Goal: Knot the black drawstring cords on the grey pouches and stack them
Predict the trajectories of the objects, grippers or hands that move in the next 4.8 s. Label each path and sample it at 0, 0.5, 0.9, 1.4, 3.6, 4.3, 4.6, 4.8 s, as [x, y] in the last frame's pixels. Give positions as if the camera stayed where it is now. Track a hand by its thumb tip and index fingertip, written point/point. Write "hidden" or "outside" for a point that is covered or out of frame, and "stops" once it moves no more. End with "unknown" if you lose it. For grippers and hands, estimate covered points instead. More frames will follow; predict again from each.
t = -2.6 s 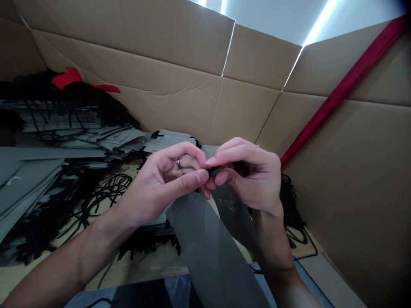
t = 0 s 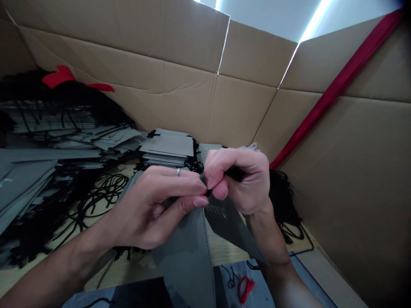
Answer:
grey INTEX drawstring pouch: [186, 252] [187, 219] [186, 216] [191, 190] hidden [178, 147] [178, 162] [190, 169]
grey INTEX drawstring pouch: [228, 221] [234, 206] [240, 205] [242, 207] [225, 172] [221, 226] [211, 212] [204, 210]
left hand: [205, 197]/[193, 214] [201, 179]/[199, 190] [201, 175]/[198, 185] [185, 159]/[187, 158] unknown
right hand: [203, 204]/[209, 191] [211, 169]/[210, 154] [209, 170]/[211, 156] [212, 162]/[215, 144] [222, 147]/[223, 149] [195, 183]/[191, 151] [189, 178]/[182, 161] [204, 172]/[175, 147]

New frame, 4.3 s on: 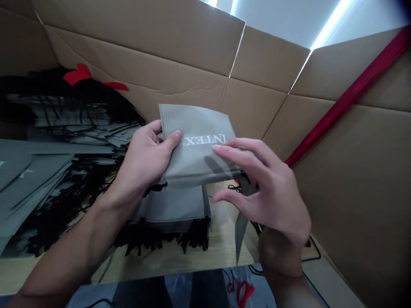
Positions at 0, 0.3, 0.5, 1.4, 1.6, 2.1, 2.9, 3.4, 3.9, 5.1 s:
grey INTEX drawstring pouch: [196, 147] [194, 161] [207, 169] [198, 221] [202, 219] [213, 209] [210, 204] [208, 209] [201, 225] [210, 228]
grey INTEX drawstring pouch: [241, 227] [228, 212] [220, 210] [242, 231] [243, 228] [241, 217] [231, 216] [224, 221] [222, 238] [235, 247]
left hand: [190, 134]/[187, 136] [201, 142]/[194, 141] [212, 142]/[209, 155] [217, 168]/[220, 178] [220, 175]/[217, 190] [221, 173]/[227, 174] [214, 169]/[223, 164] [211, 176]/[215, 179] [207, 181]/[213, 183] [208, 184]/[215, 186]
right hand: [212, 184]/[212, 152] [205, 178]/[201, 161] [218, 173]/[194, 147] [216, 177]/[221, 159] [223, 171]/[226, 149] [228, 160]/[230, 161] [229, 169]/[228, 167] [223, 175]/[220, 171] [219, 182]/[219, 179] [227, 183]/[230, 183]

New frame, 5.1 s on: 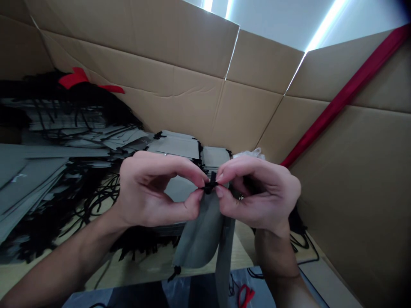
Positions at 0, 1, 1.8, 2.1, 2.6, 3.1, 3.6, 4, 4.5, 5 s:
grey INTEX drawstring pouch: [200, 233] [198, 211] [200, 211] [198, 215] [200, 221] [199, 237] [205, 219] [196, 235] [192, 230] [192, 220]
grey INTEX drawstring pouch: [225, 252] [224, 229] [221, 233] [222, 232] [218, 236] [242, 255] [220, 233] [241, 245] [227, 232] [222, 220]
left hand: [200, 188]/[206, 189] [214, 183]/[219, 173] [214, 186]/[212, 174] [218, 187]/[207, 197] [213, 188]/[205, 209] [214, 207]/[197, 222] [210, 196]/[206, 213] [211, 192]/[196, 211] [225, 184]/[219, 191] [224, 180]/[218, 177]
right hand: [219, 186]/[221, 186] [219, 175]/[221, 175] [210, 182]/[215, 171] [213, 178]/[222, 170] [209, 194]/[217, 185] [217, 222]/[219, 185] [208, 197]/[219, 190] [217, 192]/[218, 167] [208, 185]/[217, 173] [207, 182]/[216, 180]

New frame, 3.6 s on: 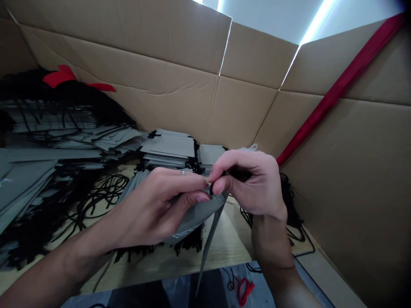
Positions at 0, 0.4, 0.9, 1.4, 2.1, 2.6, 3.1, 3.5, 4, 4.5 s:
grey INTEX drawstring pouch: [196, 218] [186, 235] [183, 230] [183, 220] [187, 236] [186, 234] [191, 247] [203, 238] [174, 259] [182, 252]
grey INTEX drawstring pouch: [211, 233] [231, 244] [218, 231] [213, 219] [225, 233] [245, 233] [236, 227] [245, 216] [224, 220] [222, 220]
left hand: [202, 195]/[198, 212] [203, 191]/[187, 210] [216, 182]/[211, 189] [215, 178]/[210, 175] [222, 182]/[213, 186] [217, 183]/[207, 201] [213, 198]/[205, 214] [211, 177]/[198, 199] [213, 178]/[210, 194] [212, 183]/[206, 199]
right hand: [198, 196]/[210, 188] [207, 191]/[209, 165] [199, 183]/[207, 171] [197, 180]/[207, 178] [203, 175]/[211, 172] [201, 192]/[208, 180] [206, 198]/[216, 183] [222, 172]/[216, 153] [207, 177]/[209, 168] [204, 176]/[209, 180]

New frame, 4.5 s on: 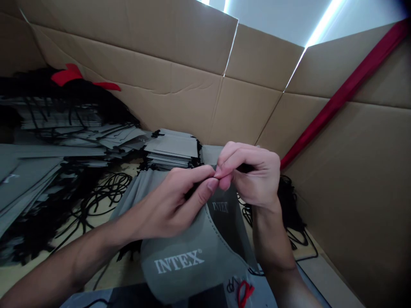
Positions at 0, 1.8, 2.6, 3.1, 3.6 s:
grey INTEX drawstring pouch: [189, 252] [193, 242] [195, 216] [198, 240] [202, 237]
grey INTEX drawstring pouch: [230, 221] [229, 221] [263, 217] [253, 223] [252, 222]
right hand: [212, 177]/[216, 181] [208, 170]/[218, 174] [231, 166]/[240, 162] [201, 183]/[207, 174] [199, 186]/[206, 182]

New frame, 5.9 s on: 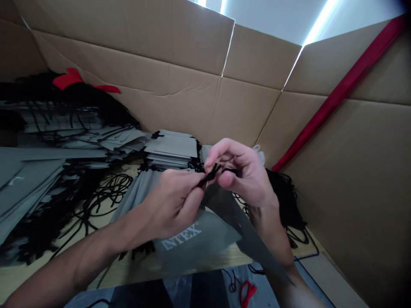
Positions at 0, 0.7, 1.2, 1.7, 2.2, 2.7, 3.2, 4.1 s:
grey INTEX drawstring pouch: [196, 240] [180, 258] [176, 252] [182, 237] [179, 231] [180, 233] [182, 228] [185, 220]
grey INTEX drawstring pouch: [250, 235] [220, 195] [219, 216] [219, 198] [222, 203] [223, 204] [222, 206] [230, 213]
left hand: [197, 180]/[188, 200] [209, 165]/[205, 188] [210, 168]/[205, 188] [208, 170]/[202, 191] [209, 174]/[203, 189] [210, 179]/[205, 193] [209, 181]/[202, 193] [207, 184]/[202, 200]
right hand: [213, 184]/[209, 167] [227, 157]/[238, 146] [225, 164]/[224, 165] [219, 174]/[226, 164] [216, 176]/[226, 163] [214, 177]/[222, 167] [213, 177]/[222, 169] [216, 182]/[224, 177]

